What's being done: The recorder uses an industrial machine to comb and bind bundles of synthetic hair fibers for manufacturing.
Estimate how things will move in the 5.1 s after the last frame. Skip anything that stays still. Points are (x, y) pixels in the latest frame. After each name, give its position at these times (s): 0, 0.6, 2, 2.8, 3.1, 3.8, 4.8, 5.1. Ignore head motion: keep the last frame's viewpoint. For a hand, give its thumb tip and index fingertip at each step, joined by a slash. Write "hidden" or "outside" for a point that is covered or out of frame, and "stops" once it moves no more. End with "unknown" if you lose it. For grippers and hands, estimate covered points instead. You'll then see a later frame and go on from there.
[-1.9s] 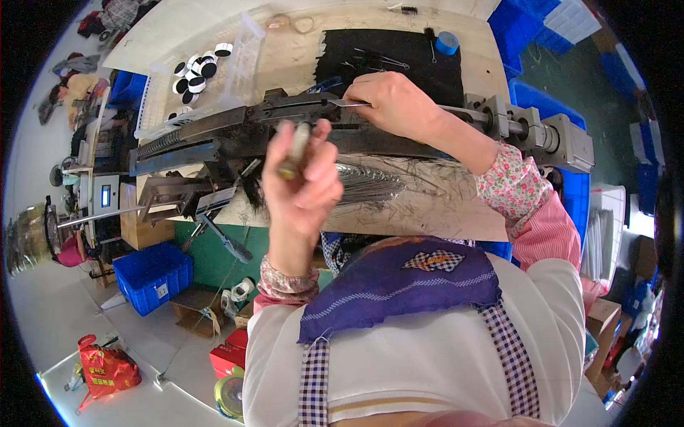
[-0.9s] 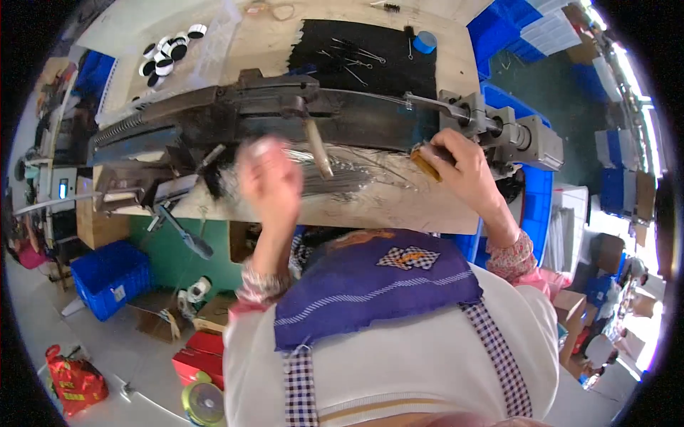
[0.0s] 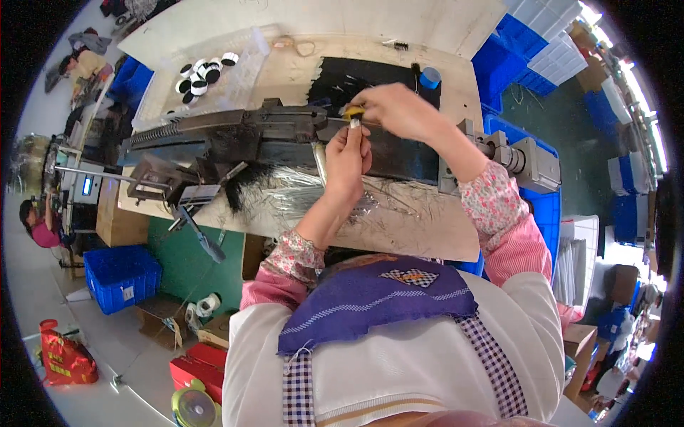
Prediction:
silver clamp lever handle: (320, 162) (320, 162) (320, 162) (320, 162) (320, 162) (320, 162) (272, 126) (265, 155)
yellow bristle holder block: (354, 111) (361, 123) (348, 122) (346, 127) (382, 149) (389, 152) stops
grey metal comb plate: (397, 125) (373, 95) (348, 110) (380, 187) (387, 208) (497, 162) (372, 133) (364, 111)
cutter lever with blue-grey grip: (211, 249) (211, 249) (211, 249) (211, 249) (211, 249) (187, 243) (208, 248) (208, 248)
looped brush wire: (336, 120) (336, 120) (336, 120) (336, 120) (336, 120) (336, 120) (362, 130) (361, 91)
left hand: (356, 123)/(366, 133) (336, 113)/(380, 114) (309, 114)/(353, 112) (322, 120)/(352, 117) (366, 156)/(377, 154) (200, 242)/(171, 244) (286, 141)/(291, 147) (265, 208)/(282, 212)
right hand: (369, 112)/(361, 106) (368, 107)/(362, 105) (365, 113)/(363, 107) (376, 144)/(379, 131) (396, 209)/(390, 199) (476, 160)/(478, 153) (390, 141)/(388, 133) (379, 116)/(375, 107)

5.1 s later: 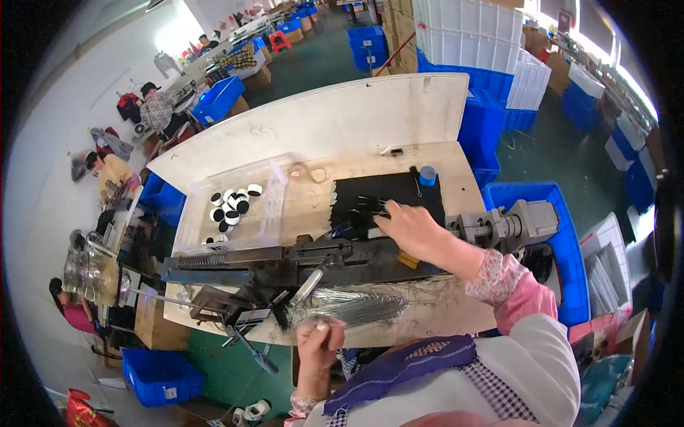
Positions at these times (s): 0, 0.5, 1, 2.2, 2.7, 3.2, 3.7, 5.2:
silver clamp lever handle: (307, 286) (307, 286) (307, 286) (307, 286) (307, 286) (356, 290) (354, 283) (354, 283)
yellow bristle holder block: (408, 259) (408, 259) (408, 259) (408, 259) (409, 259) (410, 258) (411, 257) (396, 216)
grey metal comb plate: (377, 233) (391, 282) (414, 390) (352, 239) (349, 252) (361, 259) hidden (402, 202)
looped brush wire: hidden hidden hidden (346, 243) (339, 244) (348, 251) (357, 258) (357, 258)
left hand: (314, 329)/(329, 329) (327, 269)/(337, 274) (373, 289)/(373, 297) (351, 287)/(365, 292) (325, 275)/(340, 291) (363, 291)/(361, 293) (271, 304)/(282, 306) (400, 237)/(412, 249)
right hand: (391, 234)/(385, 227) (378, 424)/(347, 423) (411, 415)/(375, 414) (352, 248)/(353, 237) (362, 247)/(362, 243) (373, 258)/(368, 251) (412, 253)/(419, 245) (406, 207)/(397, 195)

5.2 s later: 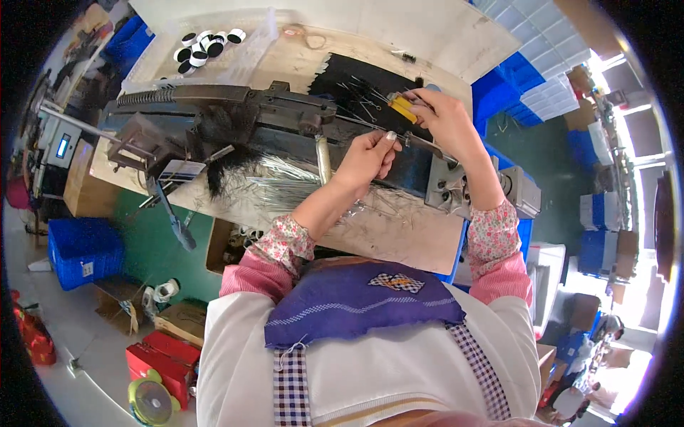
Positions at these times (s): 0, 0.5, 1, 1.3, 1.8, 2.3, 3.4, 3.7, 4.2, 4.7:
yellow bristle holder block: (403, 108) (367, 117) (365, 121) (356, 122) (357, 121) (355, 118) (359, 127) (355, 121) stops
grey metal comb plate: (413, 99) (396, 100) (380, 101) (441, 89) (400, 118) (377, 132) (353, 118) (360, 120) (363, 102) (358, 116)
left hand: (392, 132)/(398, 151) (373, 127)/(381, 140) (356, 122)/(384, 133) (319, 110)/(373, 126) (324, 121)/(359, 140) (330, 116)/(367, 131) (328, 119)/(373, 126) (325, 119)/(368, 126) (315, 114)/(369, 120) (316, 109)/(370, 119)
right hand: (414, 106)/(410, 91) (382, 117)/(373, 107) (376, 117)/(366, 113) (393, 105)/(393, 83) (412, 125)/(411, 111) (370, 139)/(375, 124) (372, 119)/(369, 114) (385, 125)/(381, 118) (378, 105)/(374, 98) (373, 119)/(368, 111)

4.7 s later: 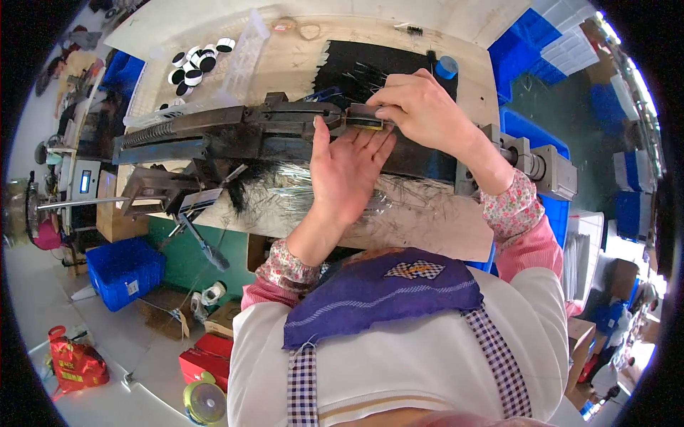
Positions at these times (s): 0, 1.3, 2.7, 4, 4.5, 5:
yellow bristle holder block: (364, 121) (365, 117) (351, 122) (423, 157) stops
grey metal comb plate: (364, 112) (384, 108) hidden (472, 206) (428, 206) (399, 127)
cutter lever with blue-grey grip: (215, 256) (215, 256) (215, 256) (180, 263) (214, 262) (214, 262)
looped brush wire: (410, 129) (410, 129) (410, 129) (410, 129) (410, 129) (382, 121)
left hand: (315, 117)/(378, 113) (316, 120)/(365, 116) (322, 130)/(359, 126) (186, 271)/(155, 271) (380, 240)/(382, 200) (371, 184)/(380, 193)
right hand: (382, 113)/(375, 104) (376, 121)/(386, 108) (383, 125)/(383, 115) (454, 203)/(462, 196) (408, 208)/(406, 196) (413, 134)/(404, 122)

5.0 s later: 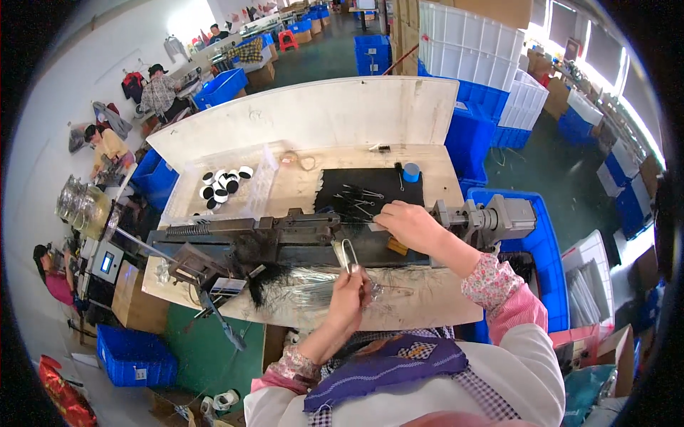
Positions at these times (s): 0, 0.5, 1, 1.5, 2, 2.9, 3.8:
silver clamp lever handle: (342, 256) (342, 256) (342, 256) (290, 234) (285, 262) (331, 267) (335, 264)
grey metal comb plate: (377, 226) (360, 216) (355, 214) (350, 212) (341, 233) (353, 250) hidden
looped brush wire: (363, 223) (358, 200) hidden hidden hidden hidden hidden
looped brush wire: (349, 256) (361, 238) (370, 221) (340, 211) hidden hidden (362, 225)
left hand: (361, 270)/(369, 276) (313, 285)/(320, 290) (380, 234)/(376, 234) (307, 229)/(308, 219) (319, 268)/(328, 269) (334, 277)/(335, 273) (392, 232)/(395, 249)
right hand: (389, 229)/(381, 221) (376, 220)/(372, 217) (382, 230)/(387, 223) (354, 221)/(350, 213) (352, 235)/(348, 229) (360, 242)/(349, 235) (396, 251)/(402, 242)

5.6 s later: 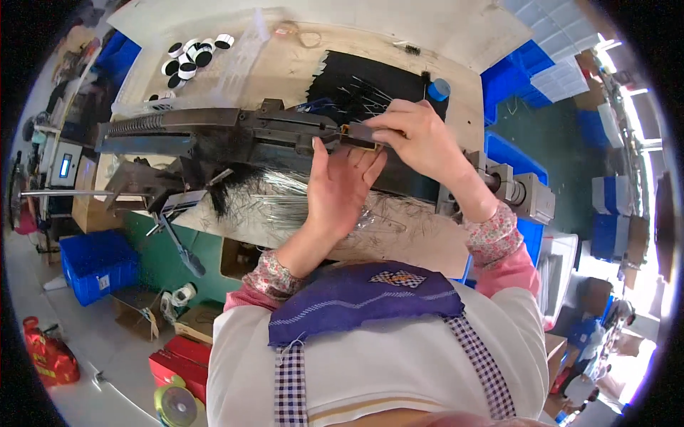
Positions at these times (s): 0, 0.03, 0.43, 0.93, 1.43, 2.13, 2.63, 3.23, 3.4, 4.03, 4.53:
silver clamp lever handle: (336, 193) (336, 193) (336, 193) (336, 193) (336, 193) (336, 193) (336, 193) (343, 173) (261, 147) (257, 173) (257, 173)
yellow bristle holder block: (358, 139) (358, 140) (362, 136) (357, 138) (365, 150) (403, 169) (403, 169) (403, 169) (403, 169) (403, 169) hidden
grey metal comb plate: (361, 132) (357, 133) (361, 131) (366, 118) (422, 167) (477, 226) (416, 214) (391, 150) (393, 159) (408, 155) (352, 130)
cutter lever with blue-grey grip: (191, 262) (191, 262) (191, 262) (191, 262) (191, 262) (156, 263) (201, 263) stops
looped brush wire: (394, 145) (394, 145) (394, 145) (394, 145) (394, 145) (394, 145) (394, 145) (378, 141) (378, 145) hidden hidden
looped brush wire: hidden hidden hidden hidden hidden hidden hidden (365, 170) (374, 164) (400, 148) (336, 129)
left hand: (311, 137)/(364, 132) (311, 137)/(363, 131) (314, 129)/(370, 131) (301, 134)/(357, 136) (330, 138)/(354, 142) (162, 258)/(130, 264) (350, 230)/(342, 192) (371, 197)/(382, 209) (268, 167)/(281, 175) (393, 155)/(391, 153) (317, 183)/(331, 188)
right hand: (381, 133)/(373, 124) (377, 135)/(369, 127) (385, 135)/(377, 129) (386, 140)/(387, 122) (389, 180)/(387, 156) (456, 215)/(460, 211) (395, 213)/(392, 202) (403, 155)/(397, 141) (412, 162)/(404, 150) (410, 157)/(415, 145) (353, 133)/(356, 125)

